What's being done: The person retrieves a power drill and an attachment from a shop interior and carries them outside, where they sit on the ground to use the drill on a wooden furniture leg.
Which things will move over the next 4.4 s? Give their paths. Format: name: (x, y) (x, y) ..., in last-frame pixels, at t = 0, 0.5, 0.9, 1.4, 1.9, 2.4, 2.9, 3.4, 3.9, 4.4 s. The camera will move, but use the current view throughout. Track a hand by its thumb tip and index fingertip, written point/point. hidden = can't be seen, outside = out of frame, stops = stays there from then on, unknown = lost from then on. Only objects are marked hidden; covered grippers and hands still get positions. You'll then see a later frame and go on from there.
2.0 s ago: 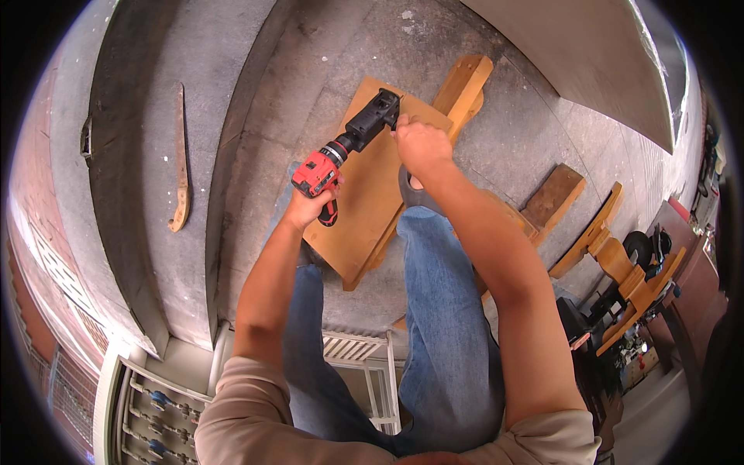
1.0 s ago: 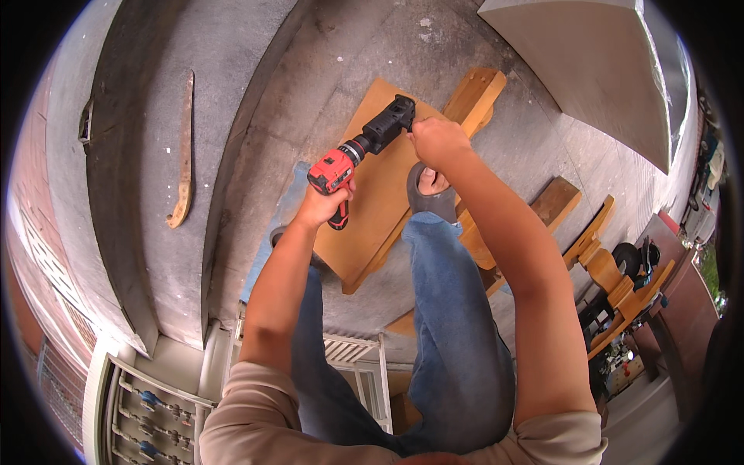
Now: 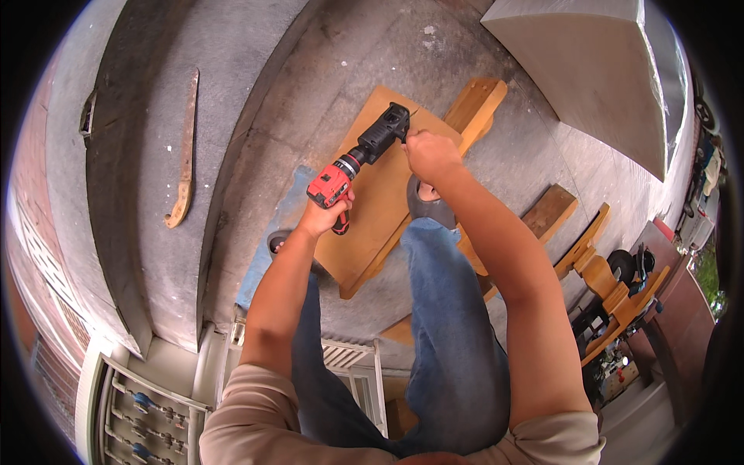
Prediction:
red and black cordless drill with saw attachment: (346, 166) (352, 165) (355, 154) (357, 156) (367, 103) (392, 70) (388, 72) (386, 78) (393, 78) (382, 76)
left hand: (347, 202)/(351, 193) (351, 199)/(354, 190) (354, 194)/(357, 183) (353, 194)/(356, 185) (358, 139)/(362, 131) (386, 91)/(386, 95) (380, 101)/(380, 99) (375, 110)/(376, 109) stops
right hand: (417, 147)/(418, 143) (412, 146)/(426, 144) (414, 138)/(426, 138) (415, 140)/(426, 139) (422, 108)/(435, 110) (433, 101)/(445, 111) (430, 103)/(441, 102) (430, 106)/(443, 109) (431, 102)/(445, 110) (427, 114)/(436, 106)

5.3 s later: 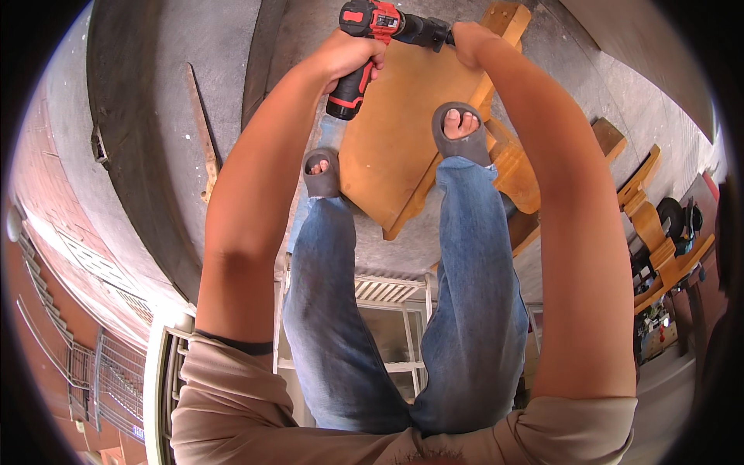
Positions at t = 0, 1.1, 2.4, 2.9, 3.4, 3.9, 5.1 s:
red and black cordless drill with saw attachment: (389, 23) (383, 22) (383, 26) (382, 28) (381, 27) (344, 66) (351, 85)
left hand: (379, 60)/(380, 56) (380, 56)/(380, 52) (381, 60)/(379, 57) (379, 62)/(377, 60) (376, 55)/(379, 54) (380, 37)/(381, 38) (379, 56)/(378, 57)

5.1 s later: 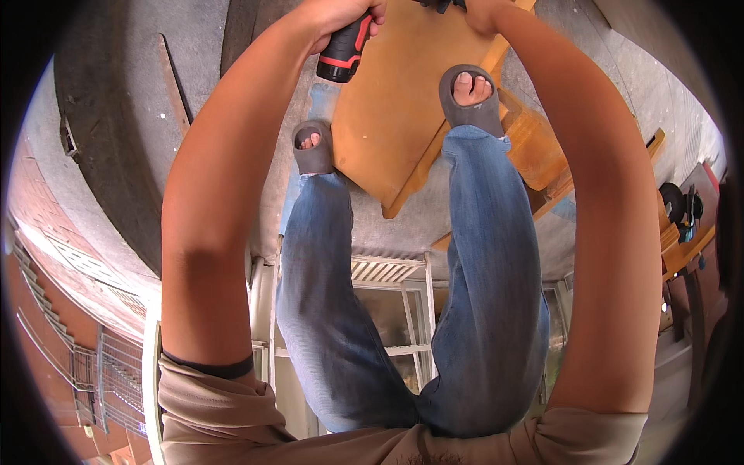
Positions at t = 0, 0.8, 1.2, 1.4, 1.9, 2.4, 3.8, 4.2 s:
red and black cordless drill with saw attachment: (346, 44) (335, 32) (349, 30) (346, 31) (354, 45) (360, 43) outside outside
left hand: (382, 7)/(381, 8) outside outside outside (386, 5)/(384, 9) (392, 4)/(390, 8) (377, 7)/(379, 7) (378, 7)/(381, 6)
right hand: (477, 16)/(476, 13) (482, 1)/outside (482, 7)/(490, 3) (483, 7)/(486, 5) (481, 12)/(483, 12) (476, 16)/(481, 16) (467, 9)/(463, 6) (463, 10)/(459, 4)

